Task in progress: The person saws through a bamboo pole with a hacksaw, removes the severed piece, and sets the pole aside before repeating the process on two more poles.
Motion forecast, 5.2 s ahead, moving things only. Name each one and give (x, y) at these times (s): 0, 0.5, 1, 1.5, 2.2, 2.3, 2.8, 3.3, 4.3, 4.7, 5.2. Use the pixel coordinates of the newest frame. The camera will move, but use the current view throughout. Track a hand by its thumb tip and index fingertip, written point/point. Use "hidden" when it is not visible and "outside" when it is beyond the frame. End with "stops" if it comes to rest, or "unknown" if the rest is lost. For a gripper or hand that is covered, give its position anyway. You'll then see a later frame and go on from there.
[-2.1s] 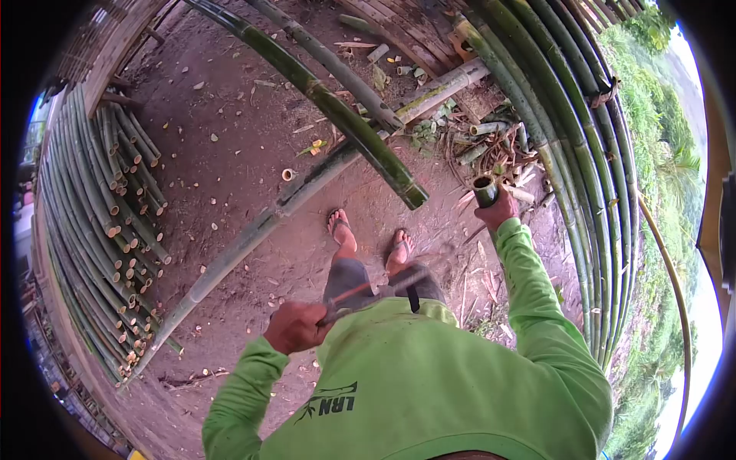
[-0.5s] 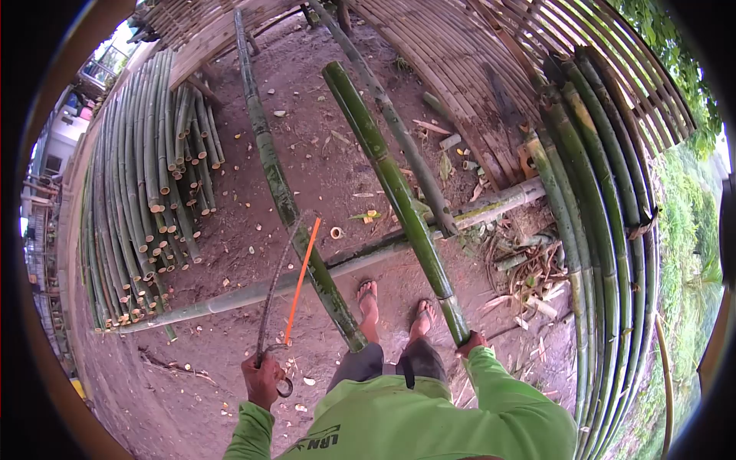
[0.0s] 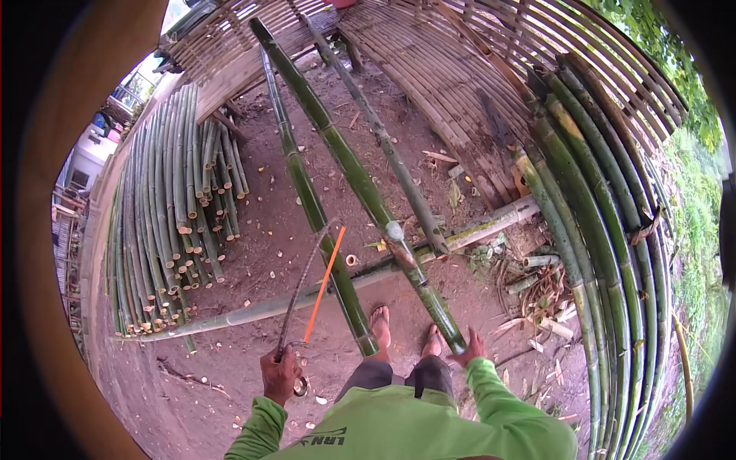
hacksaw with orange blade: (311, 290) (340, 249) (312, 263) (320, 260) (348, 275) (349, 275) (337, 270) (299, 248) (305, 257) (303, 281) (371, 282)
glossy green bamboo pole: (359, 184) (363, 179) (314, 167) (327, 201) (359, 181) (357, 176) (352, 163) (325, 138) (375, 202) stops
left hand: (288, 345)/(291, 364) (328, 293)/(320, 307) (293, 314)/(291, 323) (306, 304)/(302, 313) (337, 312)/(328, 322) (335, 314)/(327, 325) (312, 318)/(307, 327) (279, 289)/(275, 300) (281, 303)/(277, 312) (251, 321)/(243, 323) (325, 304)/(315, 302)
right hand: (448, 359)/(473, 328) (450, 362)/(460, 350) (401, 279)/(416, 268) (445, 359)/(473, 321) (437, 360)/(455, 356) (424, 333)/(440, 331) (439, 370)/(461, 362) (406, 285)/(425, 271) (430, 255)/(445, 249) (419, 248)/(433, 245) (417, 239)/(428, 231)

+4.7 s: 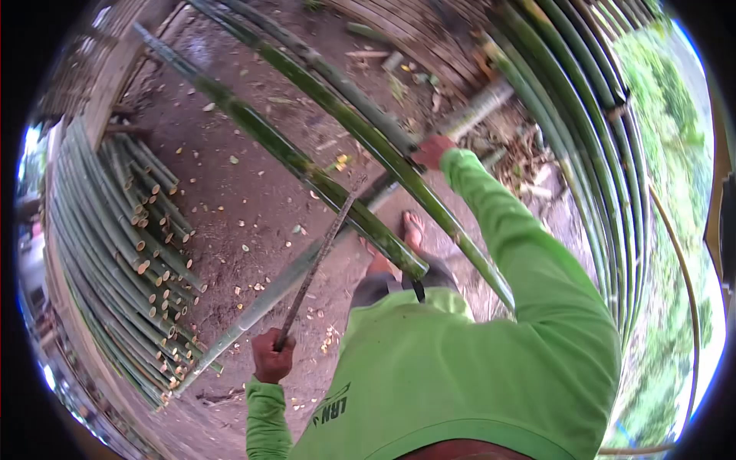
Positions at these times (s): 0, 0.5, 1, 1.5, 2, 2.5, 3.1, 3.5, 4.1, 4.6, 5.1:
hacksaw with orange blade: (319, 259) (400, 224) (424, 196) (435, 179) (491, 226) (484, 268) (509, 231) (511, 229) (506, 224) (488, 260) (499, 214)
glossy green bamboo pole: (374, 144) (374, 144) (374, 144) (384, 138) (435, 173) (464, 191) (482, 192) (477, 194) (474, 195) (476, 193) (484, 194)
left hand: (295, 338)/(287, 346) (358, 272)/(346, 276) (392, 227)/(387, 228) (392, 217)/(383, 222) (447, 254)/(438, 256) (427, 315)/(416, 320) (461, 263)/(449, 271) (461, 271)/(447, 278) (474, 243)/(461, 250) (432, 303)/(419, 311) (462, 236)/(451, 244)
right hand: (414, 162)/(423, 152) (409, 153)/(415, 140) (407, 155)/(413, 142) (434, 216)/(448, 187) (469, 237)/(472, 224) (471, 235)/(472, 228) (478, 231)/(478, 223) (469, 234)/(470, 225) (464, 236)/(465, 228) stops

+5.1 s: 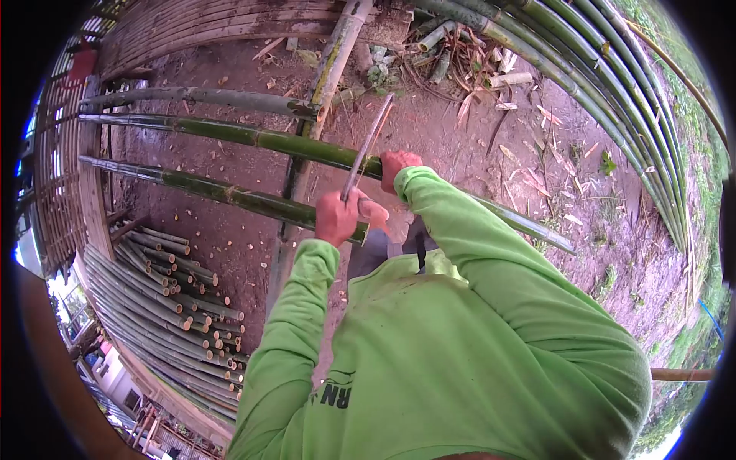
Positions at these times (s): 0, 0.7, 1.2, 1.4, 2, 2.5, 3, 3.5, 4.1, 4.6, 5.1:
hacksaw with orange blade: (368, 146) (357, 188) (368, 151) (353, 205) (350, 218) (386, 174) (305, 22) (311, 24) stops
green bamboo pole: (219, 193) (219, 193) (219, 193) (219, 193) (219, 193) (219, 193) (219, 193) (219, 193) (219, 193) (189, 196) (172, 205)
glossy green bamboo pole: (305, 147) (302, 158) (304, 158) (298, 156) (287, 160) (204, 147) stops
short green bamboo piece: hidden hidden hidden hidden hidden (437, 181) (534, 200) (613, 113) hidden hidden hidden
left hand: (357, 188)/(356, 199) (345, 241)/(339, 260) (361, 197)/(358, 208) (346, 260)/(341, 275) (340, 278)/(335, 293) (376, 225)/(370, 234) (347, 59)/(336, 58) (351, 126)/(332, 108) (350, 230)/(336, 221) (303, 260)/(296, 260) (211, 203)/(234, 199)
right hand: (392, 177)/(390, 167) (390, 183)/(393, 177) (391, 180)/(391, 171) (390, 179)/(390, 170) (388, 186)/(391, 176) (438, 193)/(438, 179) (476, 200)/(476, 189) (549, 110)/(544, 98) (529, 42)/(538, 18) (350, 251)/(345, 207) (377, 261)/(374, 225)

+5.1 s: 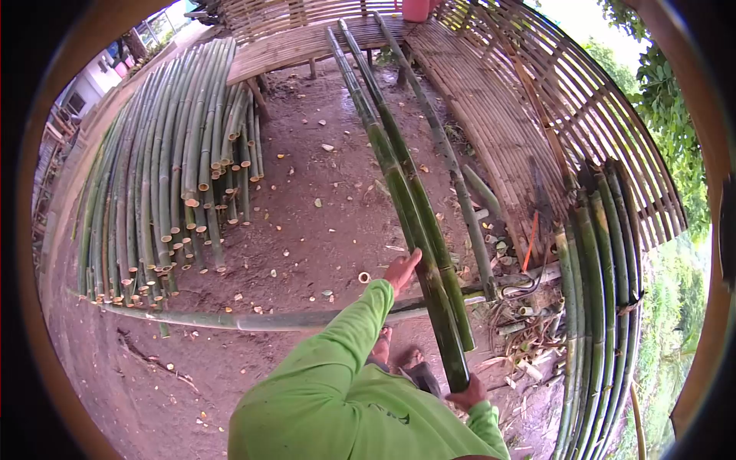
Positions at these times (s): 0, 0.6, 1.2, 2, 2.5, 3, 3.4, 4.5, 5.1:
green bamboo pole: (408, 213) (345, 242) (193, 254) (78, 224) hidden hidden hidden hidden hidden
glossy green bamboo pole: (412, 184) (412, 184) (412, 184) (412, 184) (412, 184) (414, 179) (424, 202) (198, 226) (77, 231)
left hand: (419, 253)/(417, 267) (409, 307)/(423, 315) (242, 267)/(251, 270) (99, 267)/(82, 265) (300, 418)/(301, 413) (309, 344)/(304, 339) (445, 284)/(438, 285) (235, 246)/(241, 248) (94, 261)/(77, 261)
right hand: (448, 397)/(464, 379) (480, 434)/(491, 418) (370, 354)/(371, 325) (357, 319)/(368, 295) (493, 289)/(525, 276) (448, 327)/(472, 303) (464, 383)/(479, 369) (339, 327)/(340, 306) (291, 287)/(300, 255)

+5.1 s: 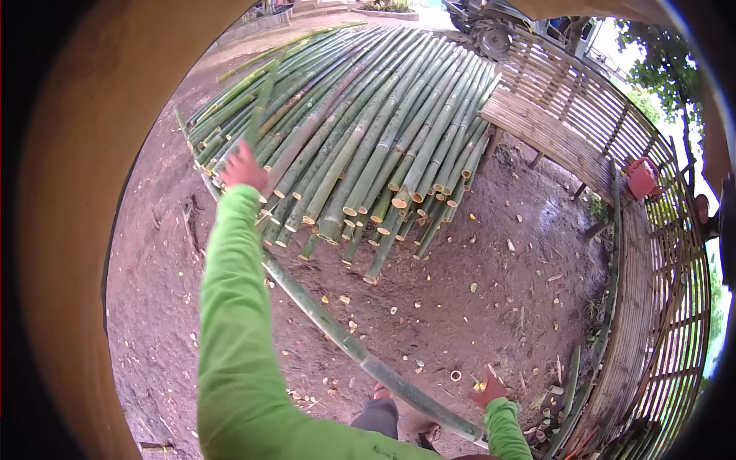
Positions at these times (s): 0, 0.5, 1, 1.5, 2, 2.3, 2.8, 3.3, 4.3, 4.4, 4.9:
hacksaw with orange blade: (575, 454) (575, 454) (575, 454) (575, 454) (575, 454) (575, 454) (571, 457) outside (557, 427) (557, 428) (565, 449)
glossy green bamboo pole: (262, 103) (189, 145) (189, 145) hidden hidden hidden hidden hidden hidden hidden hidden
mottled green bamboo pole: outside outside outside outside outside outside outside outside (609, 416) (611, 419) (554, 400)
left hand: (265, 168)/(238, 141) (314, 399)/(301, 380) (359, 434)/(351, 421) (386, 450)/(384, 446) outside outside outside outside outside outside outside
right hand: (468, 393)/(489, 370) (439, 426)/(461, 410) outside outside outside outside outside outside (642, 393)/(654, 384) (639, 404)/(652, 394) outside

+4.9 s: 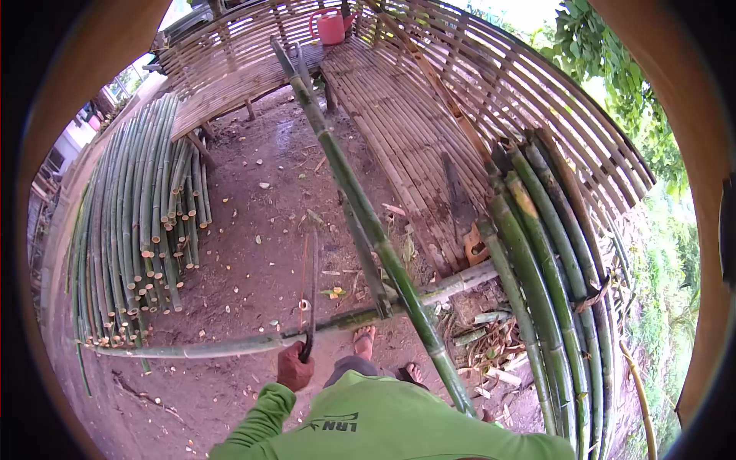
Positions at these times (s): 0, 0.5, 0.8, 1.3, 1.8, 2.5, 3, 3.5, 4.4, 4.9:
hacksaw with orange blade: (311, 287) (350, 335) (359, 324) (347, 331) (365, 313) (353, 277) (337, 263) (350, 267) (350, 243) (387, 317)
mottled green bamboo pole: (379, 242) (379, 266) (414, 263) (406, 267) (399, 289) (381, 251) (374, 235) (375, 233) (382, 256) (389, 275)
left hand: (310, 356)/(305, 355) (348, 393)/(342, 390) (356, 383)/(350, 383) (347, 384)/(342, 383) (361, 367)/(357, 365) (330, 330)/(318, 333) (293, 296)/(289, 294) (314, 299)/(305, 292) (302, 272)/(298, 271) (338, 336)/(327, 335)
right hand: (464, 424)/(484, 406) (462, 431)/(468, 420) (464, 384)/(478, 372) (472, 434)/(479, 424) (458, 435)/(466, 427) (433, 432)/(443, 425) (408, 396)/(427, 387) (416, 396)/(429, 387) (416, 383)/(431, 378) (413, 379)/(427, 372)

